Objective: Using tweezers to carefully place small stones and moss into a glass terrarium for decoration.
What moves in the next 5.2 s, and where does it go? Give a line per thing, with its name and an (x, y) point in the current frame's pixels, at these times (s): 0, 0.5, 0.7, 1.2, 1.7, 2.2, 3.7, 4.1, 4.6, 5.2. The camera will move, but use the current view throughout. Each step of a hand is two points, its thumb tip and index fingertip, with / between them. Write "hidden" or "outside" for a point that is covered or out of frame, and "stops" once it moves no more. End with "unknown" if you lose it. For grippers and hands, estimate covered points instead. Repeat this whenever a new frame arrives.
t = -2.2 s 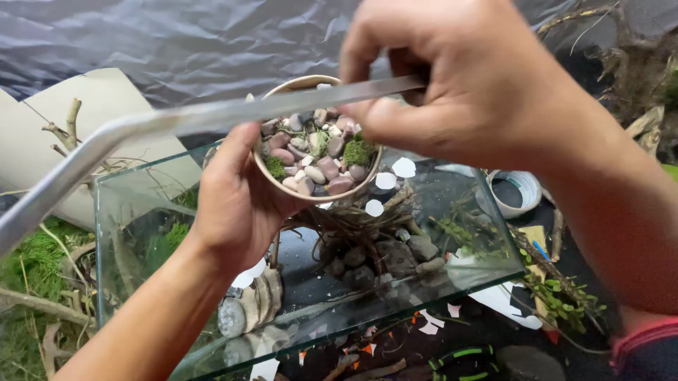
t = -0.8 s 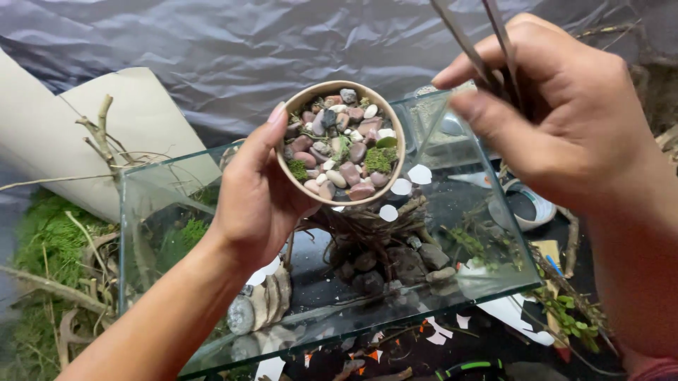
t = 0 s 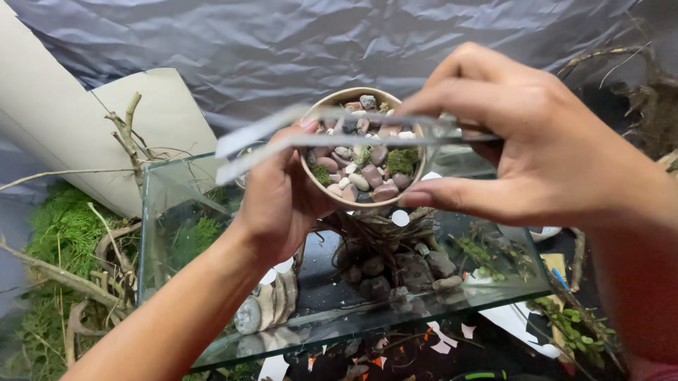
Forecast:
paper cup of pebbles and moss: (362, 150) (368, 89) (377, 88) (369, 90) stops
long bent-tip metal tweezers: (360, 129) (429, 39) (413, 43) (389, 61) (344, 93) (331, 104) (462, 62) (480, 61) (357, 50) (334, 36)
left hand: (313, 121)/(362, 115) (343, 63)/(381, 49) (394, 167)/(363, 46) (382, 155)/(363, 58) (382, 153)/(360, 56) (385, 149)/(364, 54) (382, 158)/(365, 58) (381, 158)/(362, 57) stops
right hand: (412, 200)/(394, 122) (402, 132)/(393, 40) (404, 132)/(398, 46) (399, 135)/(393, 62) (411, 121)/(393, 112) (398, 137)/(398, 119) (456, 103)/(463, 102) (473, 91)/(469, 91) (411, 67)/(401, 50) (394, 75)/(407, 72)

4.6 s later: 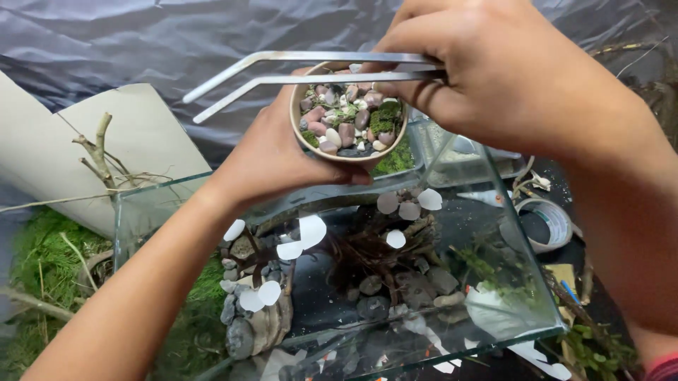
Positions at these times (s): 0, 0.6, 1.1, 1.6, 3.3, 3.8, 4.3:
long bent-tip metal tweezers: (328, 67) (304, 50) (337, 40) (487, 68) hidden (309, 53) (309, 39)
right hand: (390, 84)/(378, 65) (373, 90)/(388, 86) (362, 87)/(379, 90) (478, 109)/(474, 113) unknown

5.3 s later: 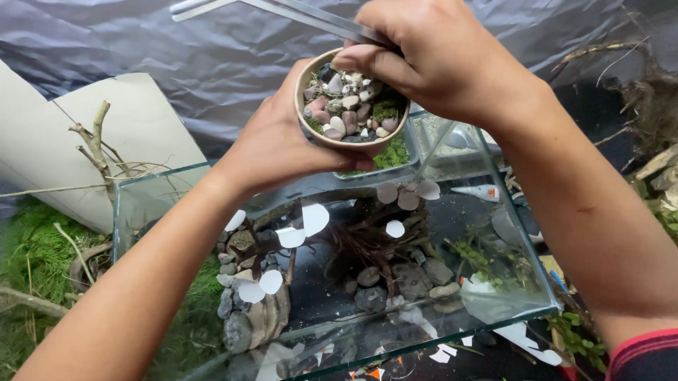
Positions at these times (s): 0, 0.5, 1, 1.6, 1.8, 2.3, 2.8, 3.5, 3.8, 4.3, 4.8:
long bent-tip metal tweezers: (302, 15) (492, 40) (540, 77) (355, 18) (324, 42) (316, 44) (304, 18) (537, 65) (495, 32) (327, 77) (319, 44)
right hand: (343, 58)/(390, 56) (444, 64)/(440, 58) (501, 97)/(500, 103) (394, 50)/(394, 40) (375, 66)/(380, 48) (379, 68)/(375, 42) (369, 61)/(382, 49) (488, 93)/(491, 87) (468, 45)/(482, 66) (402, 95)/(410, 91) (388, 85)/(398, 91)

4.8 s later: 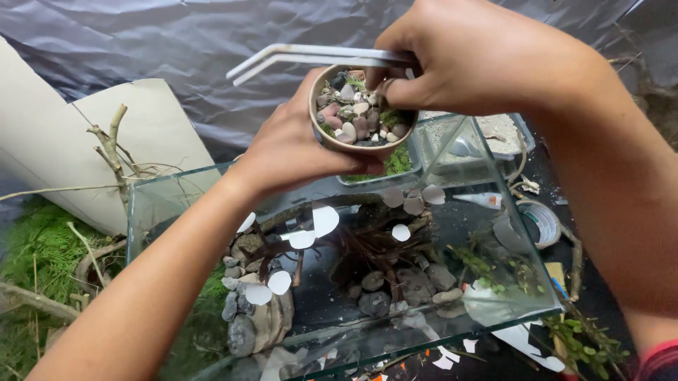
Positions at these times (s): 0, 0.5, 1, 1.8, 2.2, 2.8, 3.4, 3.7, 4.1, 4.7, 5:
long bent-tip metal tweezers: (334, 55) (355, 95) (343, 58) (511, 67) (503, 40) (324, 95) (335, 104) (336, 45) (330, 78) (330, 74) (384, 35)
left hand: (373, 170)/(348, 77) (376, 172)/(355, 72) (375, 171)/(350, 77) (376, 172)/(353, 76) (378, 173)/(352, 75) (379, 167)/(356, 82) (379, 170)/(357, 69) (376, 172)/(348, 75) (378, 170)/(352, 78) (380, 171)/(364, 88) (376, 172)/(349, 74)
right hand: (398, 94)/(408, 100) (422, 98)/(403, 103) (403, 92)/(409, 78) (491, 104)/(492, 98) (462, 72)/(465, 55) (389, 108)/(400, 105) (405, 115)/(401, 118) (396, 81)/(388, 74) (393, 97)/(385, 81) (384, 106)/(411, 96) (384, 64)/(361, 74)

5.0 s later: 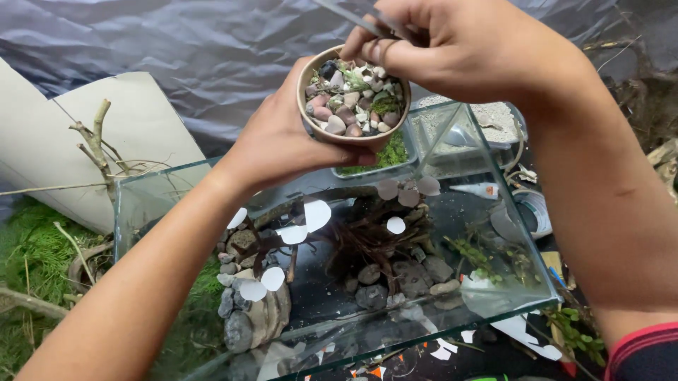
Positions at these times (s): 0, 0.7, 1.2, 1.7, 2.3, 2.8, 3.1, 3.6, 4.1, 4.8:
long bent-tip metal tweezers: (371, 19) (461, 63) (492, 43) (309, 107) (482, 45) (449, 66) (488, 56) (320, 96) (308, 77) (389, 16)
left hand: (366, 163)/(337, 62) (369, 164)/(342, 65) (367, 165)/(340, 63) (370, 158)/(340, 59) (367, 164)/(339, 65) (368, 163)/(341, 62) (367, 164)/(340, 62) (367, 162)/(342, 61) (369, 164)/(351, 80) (366, 161)/(342, 55)
right hand: (371, 50)/(348, 62) (463, 118)/(480, 113) (462, 76)/(471, 66) (388, 119)/(343, 118) (429, 92)/(441, 78) (445, 113)/(457, 108) (470, 92)/(479, 97) (373, 107)/(355, 86) (363, 84)/(348, 78) (365, 42)/(369, 31)

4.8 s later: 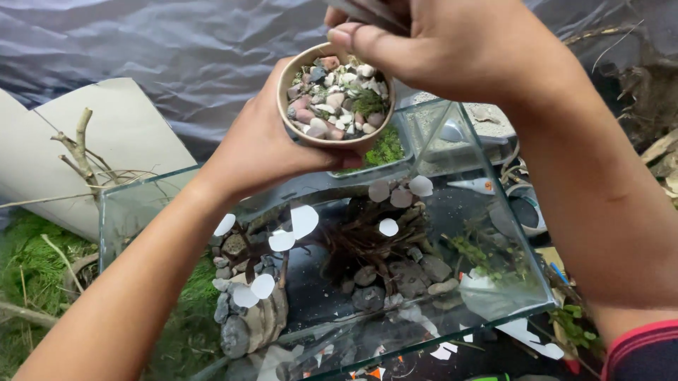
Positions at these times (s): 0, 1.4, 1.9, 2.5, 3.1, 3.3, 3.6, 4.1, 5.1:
paper cup of pebbles and moss: (336, 97) (337, 96) (323, 102) (325, 100) (337, 98) (337, 97) (336, 98) (335, 97) (328, 105)
long bent-tip metal tweezers: (369, 13) (339, 18) (273, 127) (262, 102) (472, 38) (417, 70) (473, 49) (347, 15) (241, 56)
left hand: (353, 165)/(325, 55) (353, 166)/(326, 66) (349, 165)/(318, 60) (350, 165)/(321, 66) (354, 168)/(324, 62) (353, 169)/(327, 59) (353, 168)/(325, 62) (353, 167)/(323, 61) (352, 162)/(330, 78)
right hand: (344, 42)/(349, 30) (384, 68)/(369, 48) (343, 126)/(337, 134) (351, 127)/(351, 124) (431, 111)/(437, 96) (436, 119)/(447, 113) (449, 86)/(458, 89) (383, 61)/(377, 44) (331, 103)/(330, 85)

